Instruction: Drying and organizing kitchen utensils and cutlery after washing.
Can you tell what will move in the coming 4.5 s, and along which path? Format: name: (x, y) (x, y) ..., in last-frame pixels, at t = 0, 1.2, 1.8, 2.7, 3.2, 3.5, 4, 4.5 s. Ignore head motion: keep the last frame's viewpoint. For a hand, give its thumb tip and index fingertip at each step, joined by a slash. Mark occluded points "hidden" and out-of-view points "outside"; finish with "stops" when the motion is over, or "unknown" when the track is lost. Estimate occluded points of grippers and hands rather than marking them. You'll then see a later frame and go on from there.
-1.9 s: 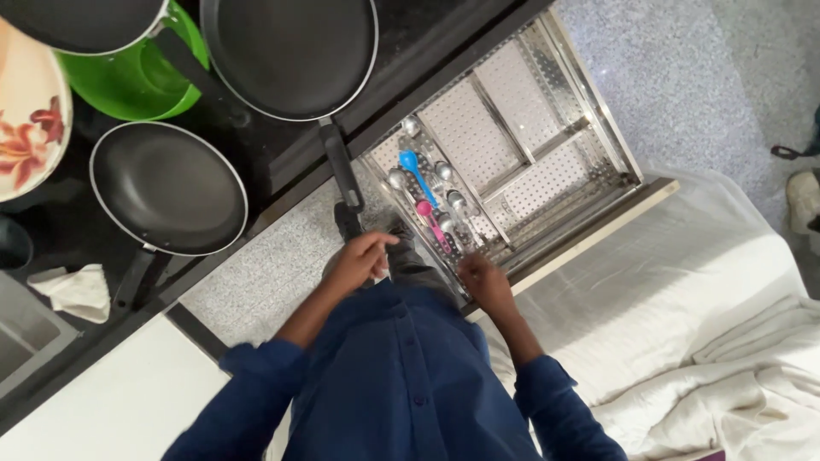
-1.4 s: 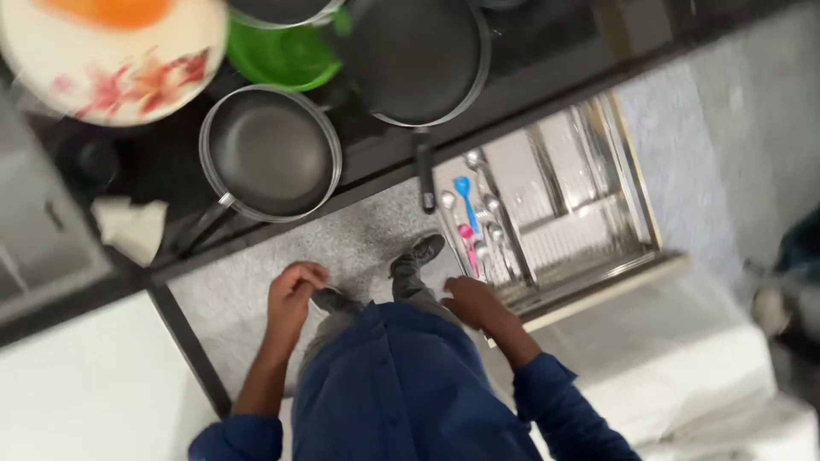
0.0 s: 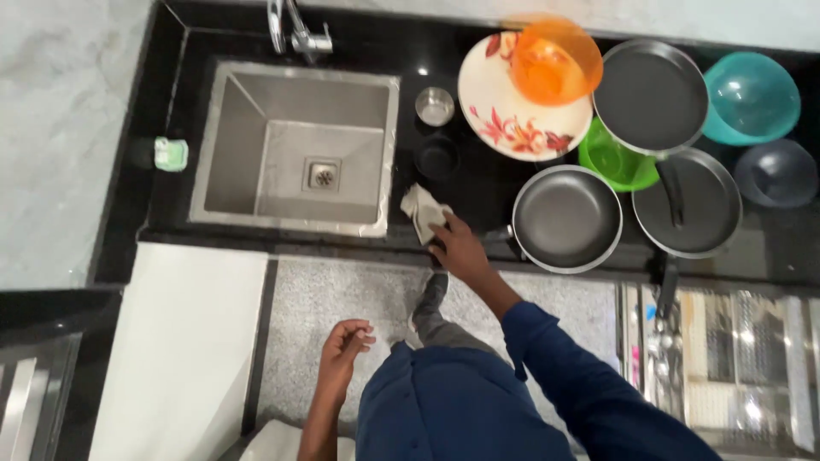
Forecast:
small black frying pan: (566, 219) (590, 255) (591, 249) (611, 252) (610, 246) (614, 238) stops
steel fork: hidden (554, 242) (545, 237) (488, 231) (489, 230) (494, 228) (482, 207) (375, 206)
steel fork: hidden (539, 235) (534, 233) (484, 223) stops
left hand: (361, 331)/(365, 326) (527, 284)/(537, 276) (536, 280)/(543, 272) (469, 263)/(482, 250) (432, 262)/(439, 251) (385, 260)/(395, 249) (337, 236)/(349, 226) (353, 218)/(360, 225)
right hand: (432, 250)/(432, 225) (525, 286)/(526, 271) (526, 287)/(526, 270) (517, 279)/(512, 255) (496, 263)/(509, 246) (487, 223)/(504, 224) (480, 205)/(487, 212) (394, 206)/(409, 191)

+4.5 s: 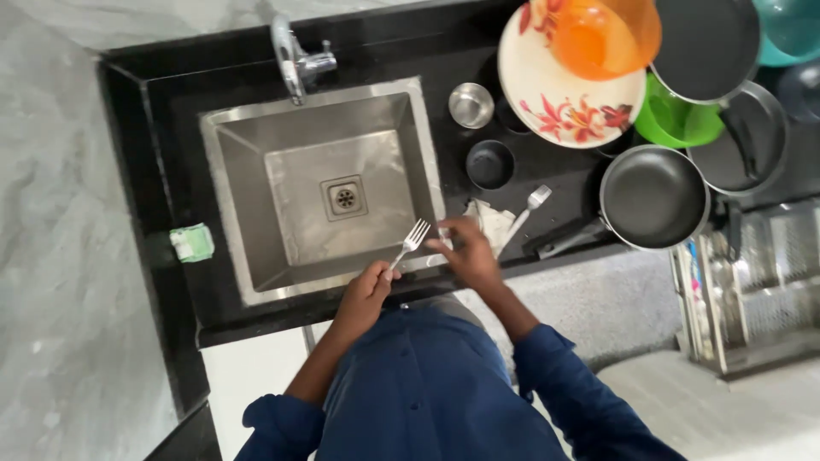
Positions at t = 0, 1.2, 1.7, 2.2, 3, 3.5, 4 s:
steel fork: (406, 248) (383, 263) (374, 266) (375, 251) (367, 247) (370, 244) (345, 247)
crumpled white tissue: (489, 222) (392, 251) (385, 238) (379, 255) (376, 255) (371, 235) (350, 231)
left hand: (391, 272)/(397, 273) (373, 283)/(380, 278) (366, 284)/(376, 273) (365, 272)/(373, 260) (357, 270)/(366, 265) (363, 269)/(374, 266) (337, 250)/(344, 260)
right hand: (430, 244)/(441, 223) (400, 262)/(398, 247) (394, 255)/(389, 230) (382, 262)/(374, 248) (393, 248)/(387, 240) (382, 231)/(394, 225) (368, 240)/(367, 214)

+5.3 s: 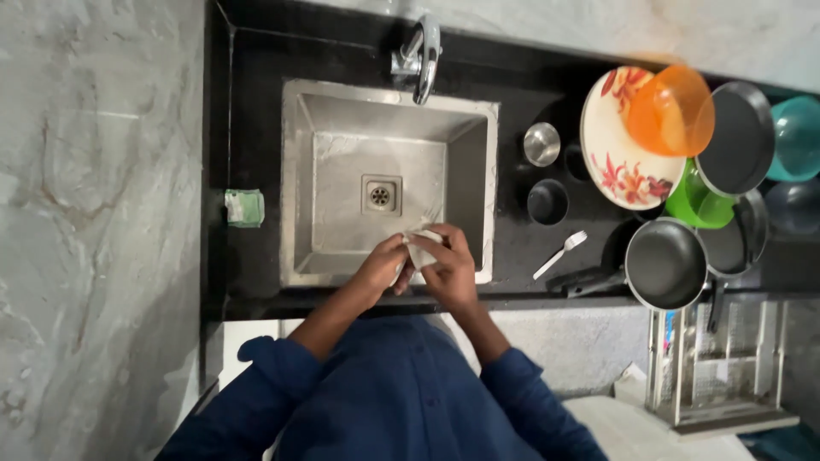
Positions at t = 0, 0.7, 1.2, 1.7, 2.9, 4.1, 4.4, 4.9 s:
steel fork: (404, 262) (436, 255) (412, 247) (399, 229) (459, 268) (643, 392) (650, 389) (691, 378)
crumpled white tissue: (420, 248) (428, 249) (450, 252) (504, 244) (528, 217) stops
left hand: (409, 242)/(417, 249) (411, 230)/(399, 211) (390, 220)/(388, 214) (366, 216)/(363, 211) (425, 246)/(423, 240) (640, 366)/(639, 354) (638, 366)/(645, 352) (710, 376)/(718, 354)
right hand: (429, 263)/(412, 237) (438, 253)/(445, 244) (437, 269)/(442, 258) (500, 251)/(499, 242) (501, 293)/(499, 285) (657, 431)/(651, 425) (661, 428)/(657, 421) (705, 410)/(702, 406)

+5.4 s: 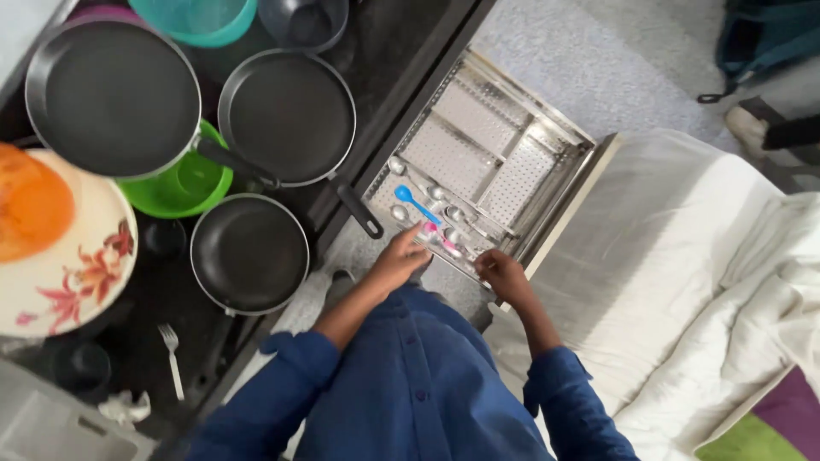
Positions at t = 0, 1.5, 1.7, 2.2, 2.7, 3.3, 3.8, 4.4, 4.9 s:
steel fork: (454, 252) (469, 227) (470, 225) hidden hidden hidden hidden hidden hidden
steel fork: (173, 360) (173, 360) (173, 360) (173, 360) (173, 360) (173, 360) (219, 391) (247, 376) (271, 448)
left hand: (429, 255)/(421, 225) (444, 230)/(447, 211) (446, 231)/(452, 215) (444, 223)/(445, 206) (410, 256)/(411, 254) (301, 372)/(307, 371) (229, 422)/(212, 426) (267, 406)/(266, 404) (297, 457)/(295, 453)
right hand: (477, 267)/(479, 265) (483, 234)/(489, 231) (482, 236)/(487, 231) (513, 207)/(517, 205) (472, 225)/(474, 223) (359, 268)/(358, 266) (271, 393)/(271, 386) (267, 415)/(257, 406) (240, 450)/(204, 444)

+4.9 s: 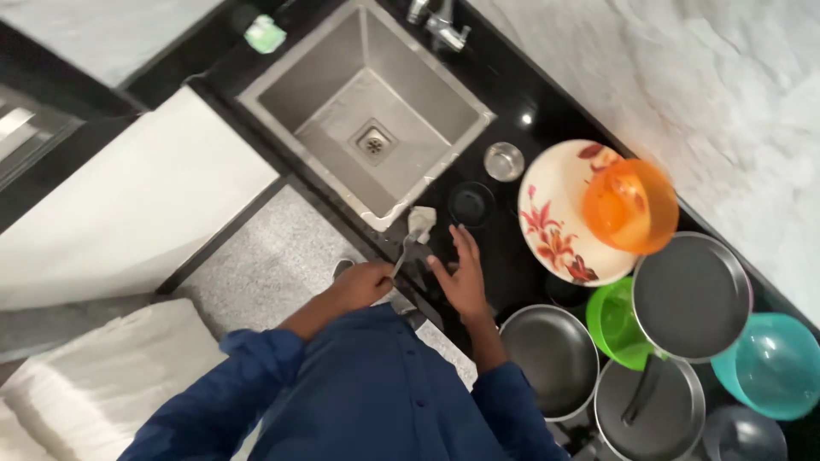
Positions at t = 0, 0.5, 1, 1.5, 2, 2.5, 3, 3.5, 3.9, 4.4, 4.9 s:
steel fork: (401, 257) (354, 185) (366, 141) (384, 142) (391, 125) (391, 93) (387, 101) (396, 86) (385, 82) (389, 75) (380, 104)
crumpled white tissue: (420, 223) (427, 210) (405, 148) (380, 63) (389, 38) outside (393, 11) (385, 49) outside (384, 52) (360, 63)
left hand: (389, 287)/(390, 283) (349, 218)/(342, 225) (339, 150)/(352, 140) (357, 141)/(376, 122) (362, 123)/(383, 109) (366, 81)/(388, 75) (359, 89)/(379, 87) (361, 67)/(369, 78) (364, 57)/(361, 78) (360, 50)/(363, 58) (358, 51)/(357, 49)
right hand: (435, 259)/(454, 229) (427, 231)/(432, 214) (423, 155)/(424, 154) (380, 95)/(385, 69) (388, 56)/(390, 35) (385, 10)/outside (394, 33)/(405, 16) (399, 62)/(406, 64) (390, 22)/(400, 10) (392, 61)/(403, 63) (379, 71)/(388, 70)

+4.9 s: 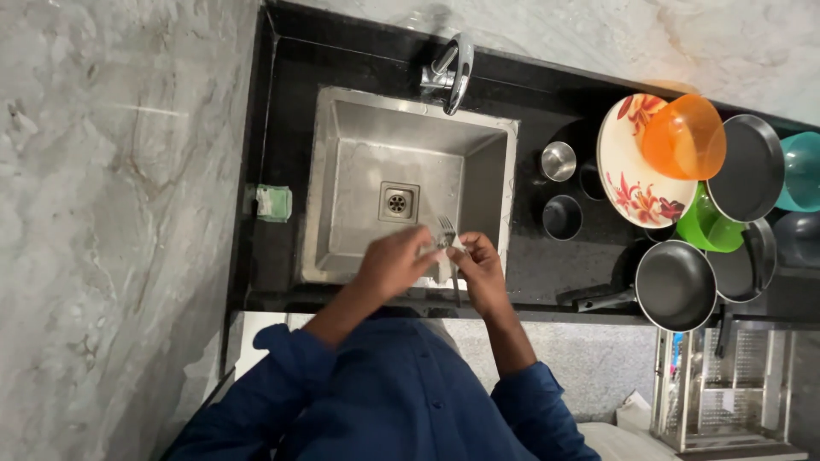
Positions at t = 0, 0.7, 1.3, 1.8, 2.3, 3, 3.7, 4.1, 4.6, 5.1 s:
steel fork: (452, 259) (425, 239) (422, 239) (421, 242) (436, 247) (433, 234) (431, 235) (432, 233) (441, 235) (441, 243)
crumpled white tissue: (445, 262) (443, 249) (440, 247) (437, 246) (470, 246) (467, 237) (470, 231) (516, 240) (554, 260) (554, 260)
left hand: (444, 261)/(428, 252) (406, 224)/(402, 221) (403, 228)/(400, 223) (399, 228)/(401, 227) (408, 243)/(397, 246) (408, 232)/(406, 238) (406, 231)/(403, 239) (406, 228)/(404, 236) (414, 230)/(411, 237) (410, 224)/(406, 234)
right hand: (453, 249)/(457, 242) (440, 267)/(423, 257) (448, 267)/(430, 259) (435, 267)/(425, 254) (473, 256)/(464, 241) (467, 257)/(458, 240) (475, 250)/(469, 232) (515, 254)/(508, 242) (513, 260)/(511, 235) (477, 257)/(476, 250)

